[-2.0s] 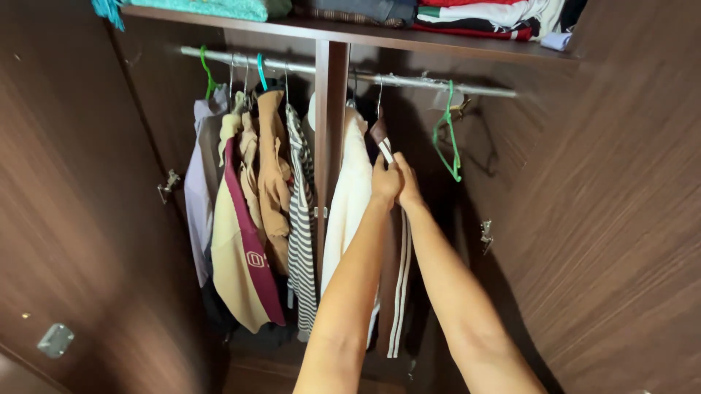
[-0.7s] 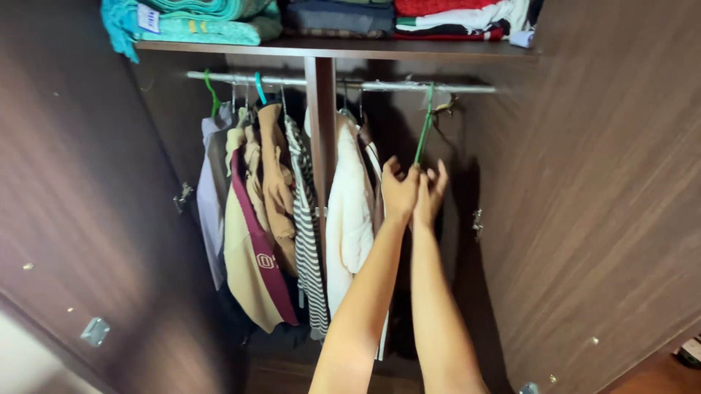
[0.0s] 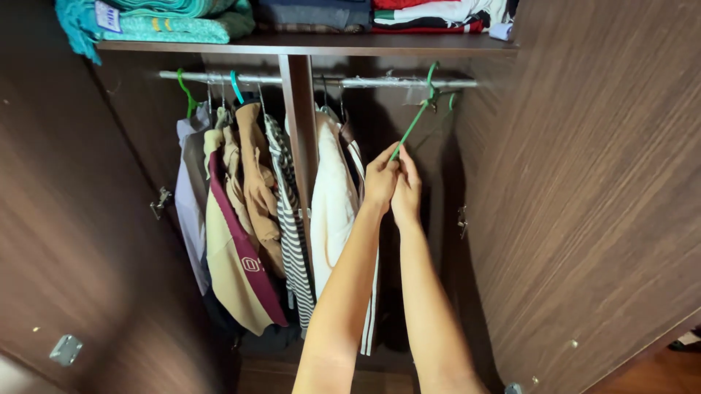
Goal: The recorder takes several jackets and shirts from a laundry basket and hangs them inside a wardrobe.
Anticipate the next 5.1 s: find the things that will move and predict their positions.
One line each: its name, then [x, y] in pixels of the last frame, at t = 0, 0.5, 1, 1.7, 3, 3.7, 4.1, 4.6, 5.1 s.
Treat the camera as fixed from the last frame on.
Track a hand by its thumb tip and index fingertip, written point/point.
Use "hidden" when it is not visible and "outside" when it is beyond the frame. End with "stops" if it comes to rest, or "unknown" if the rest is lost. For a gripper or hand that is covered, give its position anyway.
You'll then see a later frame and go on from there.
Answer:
green plastic hanger: [416, 120] [386, 256] outside outside outside stops
left hand: [397, 160]/[400, 143] [310, 293]/[322, 272] outside unknown
right hand: [397, 165]/[400, 145] [401, 260]/[431, 255] outside outside outside outside outside outside outside

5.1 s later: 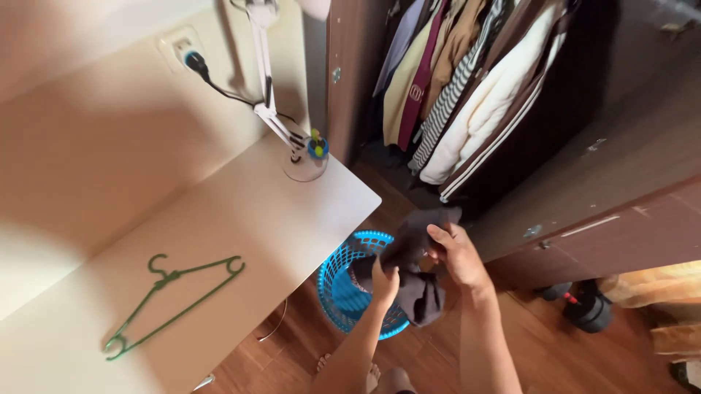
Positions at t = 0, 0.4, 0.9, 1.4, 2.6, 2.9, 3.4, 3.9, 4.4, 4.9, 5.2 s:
dark brown jacket: [416, 263] [321, 299] [86, 326] [82, 346] [11, 258] [135, 292] [147, 292] outside outside outside outside
left hand: [397, 262]/[392, 249] [283, 215]/[300, 197] outside [72, 331]/[27, 341] outside [86, 355]/[103, 357] [118, 355]/[110, 364] outside outside outside outside
right hand: [431, 227]/[428, 237] [371, 250]/[379, 200] [142, 204]/[148, 182] [123, 245]/[143, 253] [68, 84]/[59, 61] [185, 206]/[192, 198] [191, 256]/[210, 249] outside [119, 252]/[112, 236] outside [11, 278]/outside

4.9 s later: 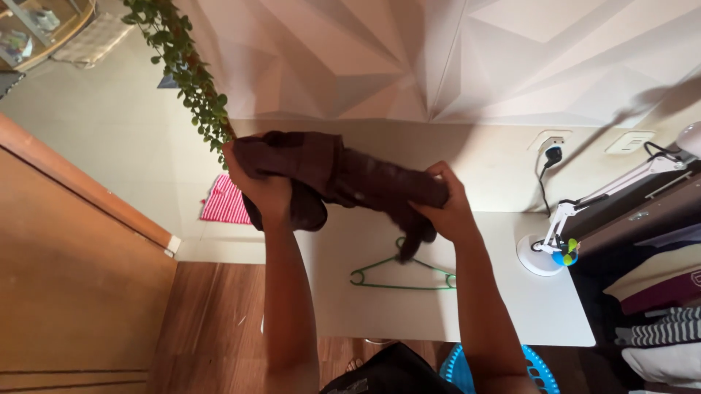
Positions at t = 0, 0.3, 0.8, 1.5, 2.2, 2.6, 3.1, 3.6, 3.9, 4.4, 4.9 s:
green plastic hanger: [402, 270] [402, 270] [411, 263] [438, 259] [391, 243] [378, 248] [455, 211] [438, 252] [458, 254] [438, 244] [419, 226]
dark brown jacket: [334, 177] [356, 215] [352, 265] [363, 261] [361, 256] [357, 244] [383, 263] [377, 281] [380, 281] [386, 277] [373, 269]
left hand: [273, 152]/[257, 141] [295, 164]/[274, 145] [335, 222]/[335, 208] [356, 230]/[359, 201] [348, 209]/[349, 192] [362, 213]/[359, 181] [343, 248]/[347, 230] [377, 247]/[358, 229] [380, 263]/[369, 265] [396, 250]/[390, 249] [413, 257]/[407, 252]
right hand: [413, 199]/[427, 180] [405, 215]/[406, 189] [418, 268]/[423, 252] [455, 266]/[456, 261] [392, 260]/[390, 234] [380, 261]/[376, 250] [435, 254]/[441, 252] [454, 267]/[450, 265] [481, 259]/[479, 251] [457, 246]/[447, 246] [427, 228]/[420, 231]

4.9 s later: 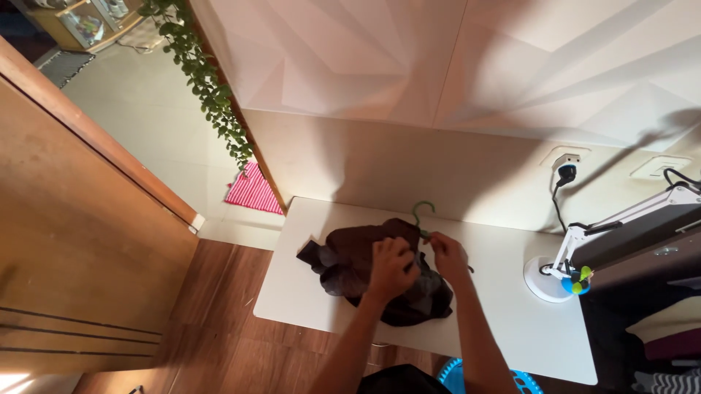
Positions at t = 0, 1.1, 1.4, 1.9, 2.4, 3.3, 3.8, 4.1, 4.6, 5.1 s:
green plastic hanger: [424, 235] [354, 215] [348, 218] [356, 212] [372, 206] [401, 191] [390, 215] stops
dark brown jacket: [372, 271] [348, 261] [349, 266] [361, 258] [367, 254] [391, 272] [396, 288] [396, 289] [392, 271] [387, 271]
left hand: [414, 265]/[408, 259] [335, 198]/[333, 203] [331, 204]/[328, 212] [349, 212]/[339, 222] [367, 208]/[357, 201] [357, 204]/[344, 196] [367, 247]/[356, 228] [375, 294]/[371, 276] [386, 289]/[381, 268] [385, 288]/[383, 259]
right hand: [434, 239]/[428, 241] [447, 223]/[447, 219] [357, 237]/[370, 227] [407, 230]/[408, 218] [410, 229]/[420, 229] [443, 207]/[449, 204] [448, 261]/[470, 246] [447, 301]/[459, 287] [382, 267]/[381, 250] [389, 259]/[388, 255]

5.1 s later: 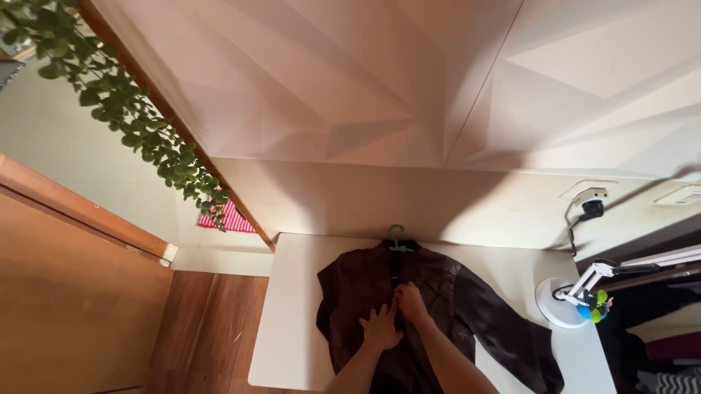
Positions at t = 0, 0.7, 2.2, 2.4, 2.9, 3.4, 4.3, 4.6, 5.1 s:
green plastic hanger: [399, 248] [399, 248] [410, 267] [415, 269] [432, 307] outside outside outside outside
dark brown jacket: [400, 312] [402, 313] [408, 328] [409, 338] outside outside outside outside outside
left hand: [401, 335]/[394, 299] [406, 338]/[396, 300] [399, 275]/[377, 240] [397, 278]/[394, 271] [382, 317]/[386, 311] outside outside outside outside
right hand: [399, 293]/[396, 289] [398, 296]/[399, 284] [417, 275]/[424, 267] [424, 279]/[432, 268] [445, 307]/[445, 295] outside outside outside outside

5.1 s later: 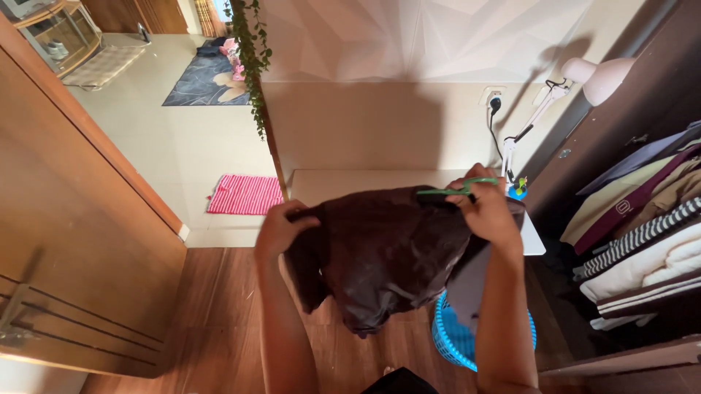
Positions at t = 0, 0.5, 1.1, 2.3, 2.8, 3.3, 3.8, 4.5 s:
green plastic hanger: [451, 192] [419, 154] [376, 101] [441, 111] [398, 122] [430, 96] [532, 122] outside
dark brown jacket: [389, 252] [407, 212] [395, 181] [410, 173] [399, 178] [416, 154] [507, 159] [590, 253]
left hand: [316, 222]/[308, 212] [399, 162]/[388, 158] [359, 108]/[350, 105] [339, 151]/[341, 144] [363, 134]/[350, 120] [402, 102]/[394, 102] [496, 130]/[491, 132] [693, 237]/[690, 237]
right hand: [450, 200]/[451, 191] [418, 162]/[421, 151] [490, 159]/[485, 154] [466, 125]/[470, 120] [425, 122]/[427, 123] [471, 109]/[477, 109] [545, 193]/[551, 192] [649, 247]/[673, 245]

